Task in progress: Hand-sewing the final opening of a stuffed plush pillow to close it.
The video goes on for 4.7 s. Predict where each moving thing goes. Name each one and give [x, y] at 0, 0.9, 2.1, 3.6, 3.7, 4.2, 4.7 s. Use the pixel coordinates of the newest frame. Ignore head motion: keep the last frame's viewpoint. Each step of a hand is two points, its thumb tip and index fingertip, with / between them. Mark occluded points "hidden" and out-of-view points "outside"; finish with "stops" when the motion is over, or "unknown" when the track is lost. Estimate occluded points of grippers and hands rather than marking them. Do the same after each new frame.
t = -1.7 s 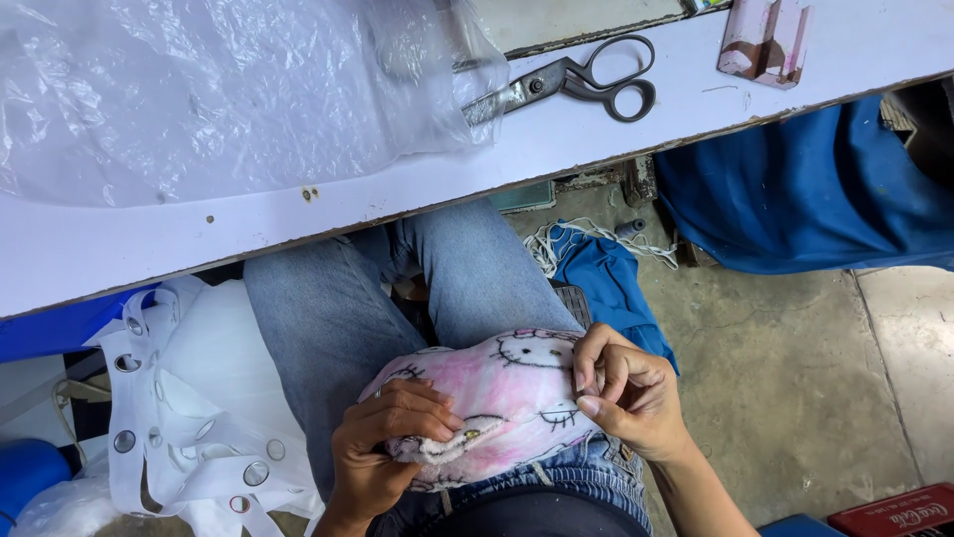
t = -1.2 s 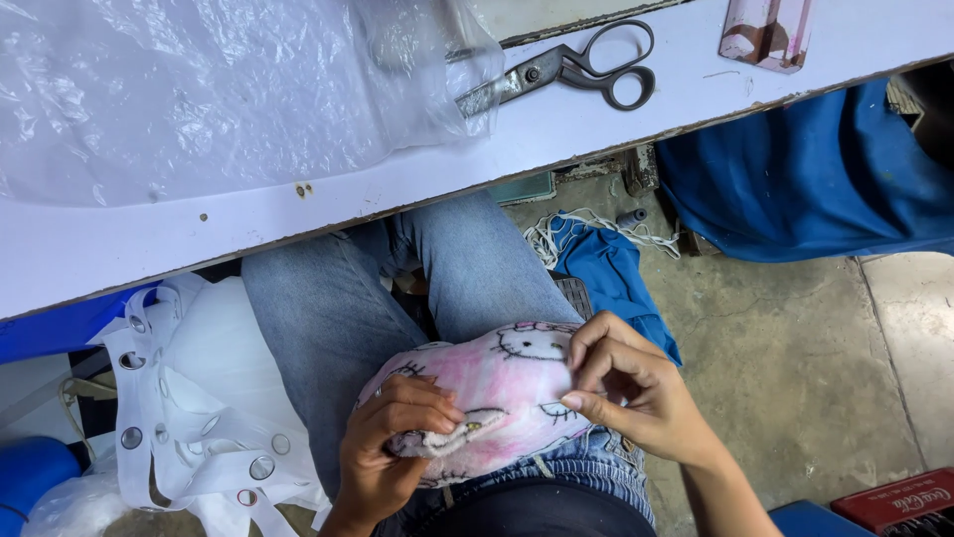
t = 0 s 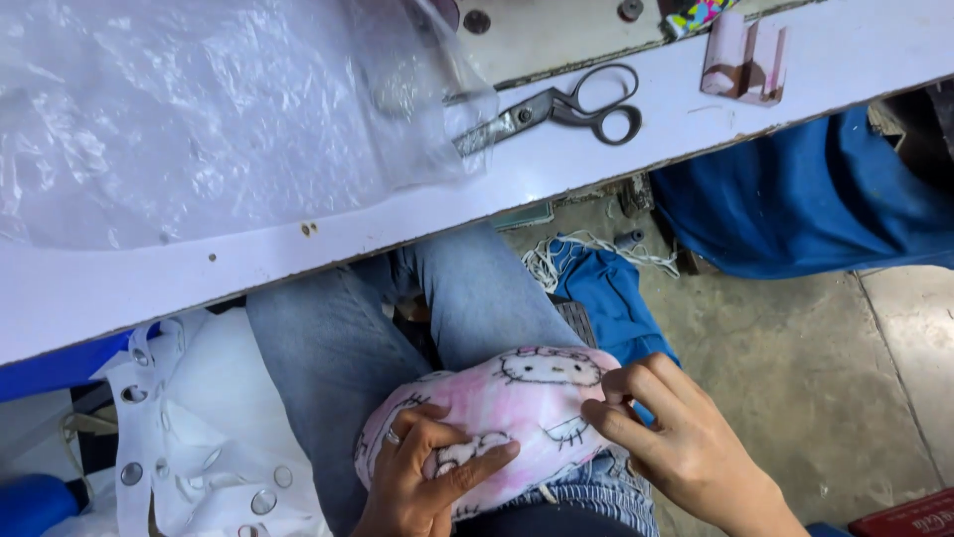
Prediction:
pink Hello Kitty plush pillow: [486, 424] [485, 423] [487, 420] [462, 437] [459, 441] [461, 439] [475, 436]
sewing needle with thread: hidden hidden [560, 421] [499, 440] [499, 434] [547, 478] outside
left hand: [471, 459]/[510, 443] [447, 449]/[508, 443] [452, 451]/[513, 435] [444, 459]/[481, 436] [444, 460]/[479, 438] [450, 446]/[477, 432] [447, 456]/[479, 442]
right hand: [613, 410]/[592, 406] [604, 415]/[591, 407] [603, 395]/[569, 412] [513, 461]/[523, 447] [503, 447]/[514, 438] [484, 485]/[479, 483] outside

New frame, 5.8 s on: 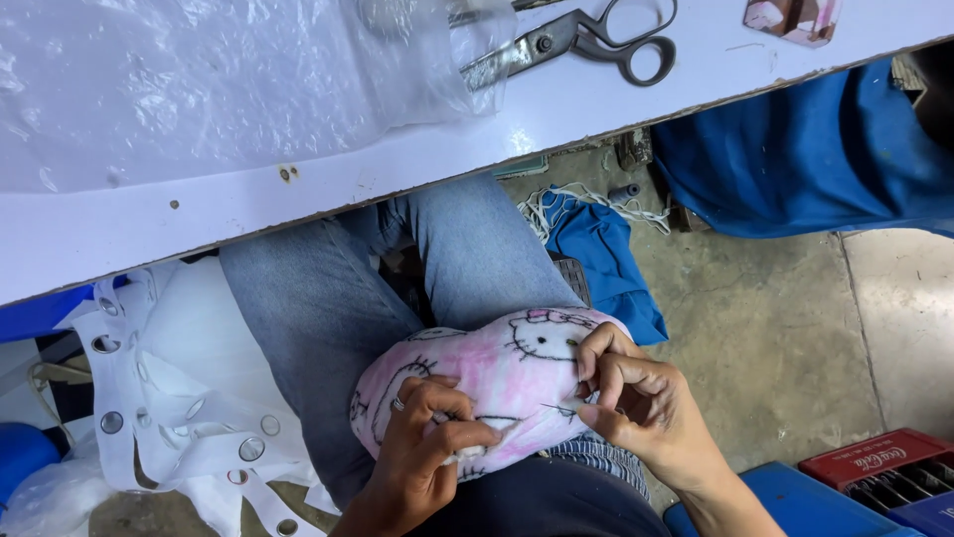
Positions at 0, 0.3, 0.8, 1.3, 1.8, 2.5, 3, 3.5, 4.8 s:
pink Hello Kitty plush pillow: [489, 391] [487, 385] [486, 388] [487, 389] [487, 389] [480, 391] [475, 389] [472, 389] [464, 387]
left hand: [435, 431]/[490, 436] [444, 432]/[495, 442] [456, 432]/[514, 436] [458, 433]/[511, 438] [456, 436]/[516, 418] [459, 438]/[515, 416] [457, 440]/[512, 416] [455, 440]/[513, 418] [458, 432]/[507, 409]
right hand: [577, 409]/[615, 423] [582, 409]/[617, 422] [577, 417]/[613, 430] [577, 414]/[616, 430] [566, 414]/[603, 431] [574, 414]/[600, 426] [576, 414]/[614, 426] [569, 414]/[603, 427] [567, 399]/[565, 407]

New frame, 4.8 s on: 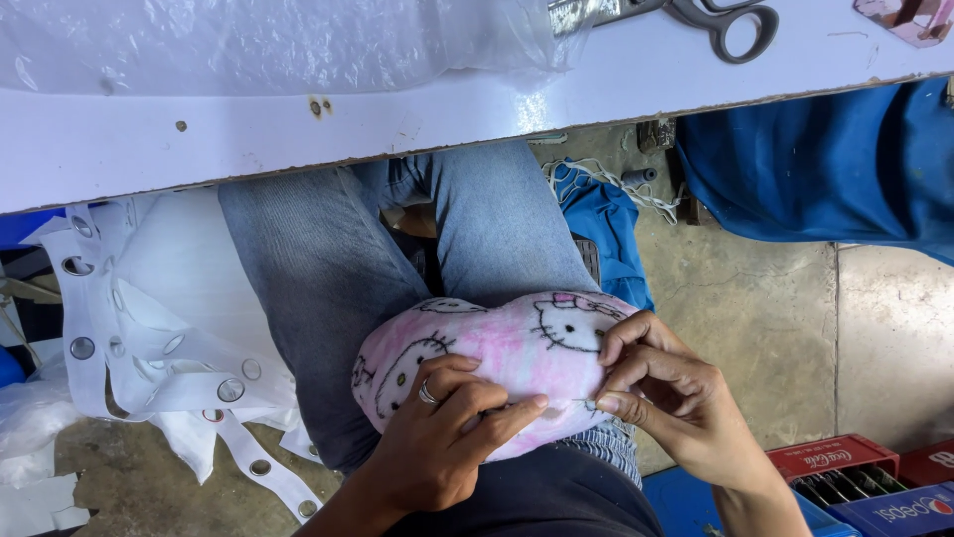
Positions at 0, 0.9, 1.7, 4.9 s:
pink Hello Kitty plush pillow: [495, 373] [499, 367] [495, 382] [541, 380]
sewing needle with thread: [586, 400] [576, 392] [573, 446] hidden
left hand: [485, 420]/[540, 401] [495, 413]/[550, 392] [459, 402]/[477, 400] [560, 425]/[551, 416]
right hand: [606, 399]/[600, 405] [589, 392]/[588, 388] [583, 437]/[567, 445] [669, 440]/[691, 442]

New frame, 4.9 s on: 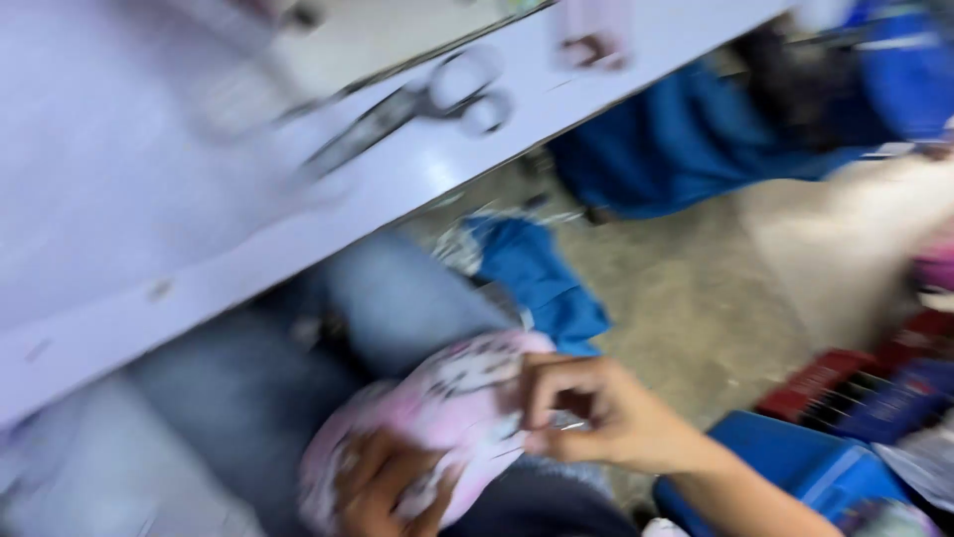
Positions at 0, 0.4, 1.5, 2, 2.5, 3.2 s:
pink Hello Kitty plush pillow: [432, 433] [419, 442] stops
sewing needle with thread: hidden [496, 463] [478, 461] [479, 465] [476, 465] [473, 460]
left hand: [460, 466]/[451, 461] [455, 475]/[443, 478] [455, 471]/[454, 470] stops
right hand: [521, 444]/[543, 438] [506, 453]/[544, 456] [490, 458]/[525, 460] [490, 463]/[525, 466] [486, 463]/[521, 468] [487, 452]/[493, 450]

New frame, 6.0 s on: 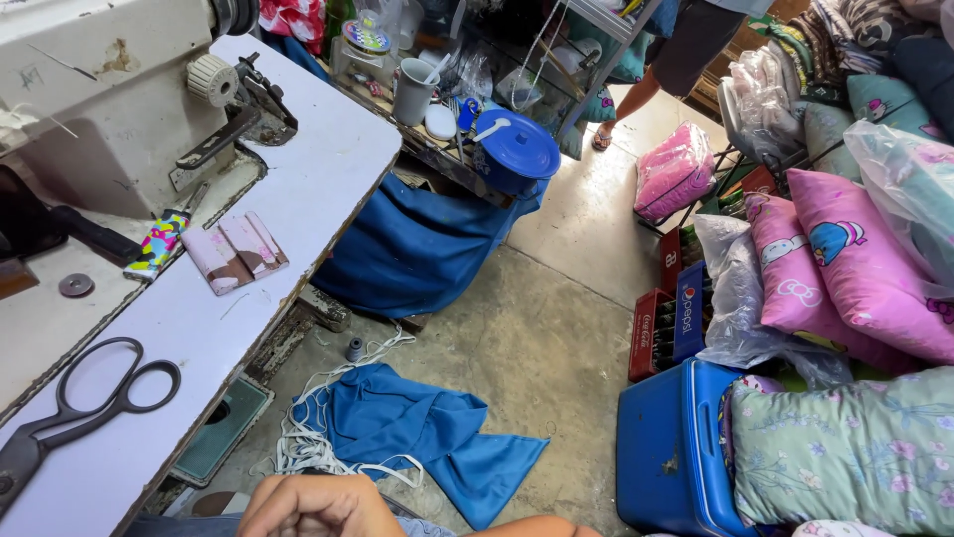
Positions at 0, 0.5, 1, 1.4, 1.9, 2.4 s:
right hand: outside/[241, 522] [729, 167]/[775, 149] [474, 459]/[460, 446] outside outside outside

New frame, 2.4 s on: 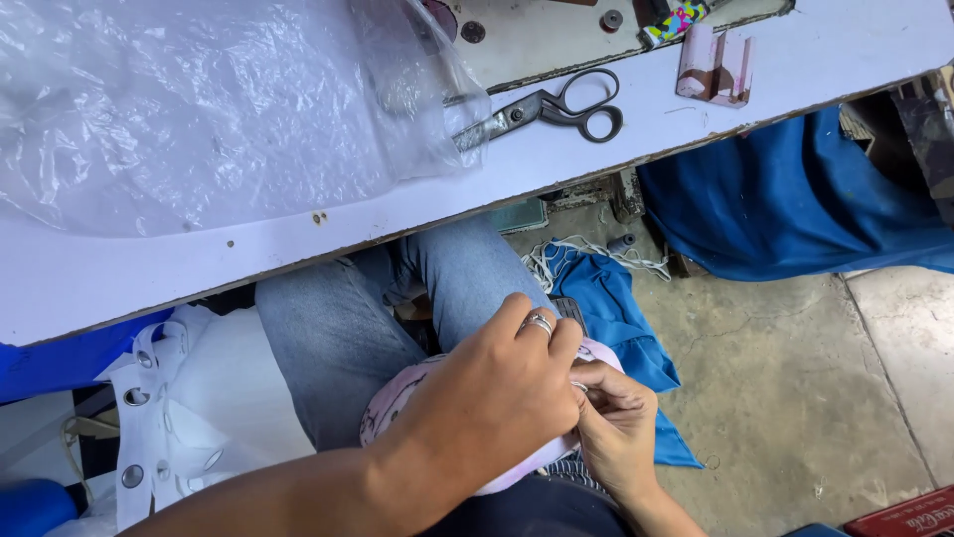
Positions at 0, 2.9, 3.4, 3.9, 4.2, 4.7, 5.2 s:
pink Hello Kitty plush pillow: [492, 415] hidden [492, 395] [481, 397] [478, 397] stops
sewing needle with thread: hidden hidden [576, 435] [549, 438] [547, 437] [545, 434] [536, 430]
right hand: [566, 382]/[556, 378] [672, 414]/[645, 406] [583, 436]/[613, 447] [570, 450]/[603, 449] [568, 451]/[600, 448] [562, 444]/[593, 444] [550, 436]/[558, 443]

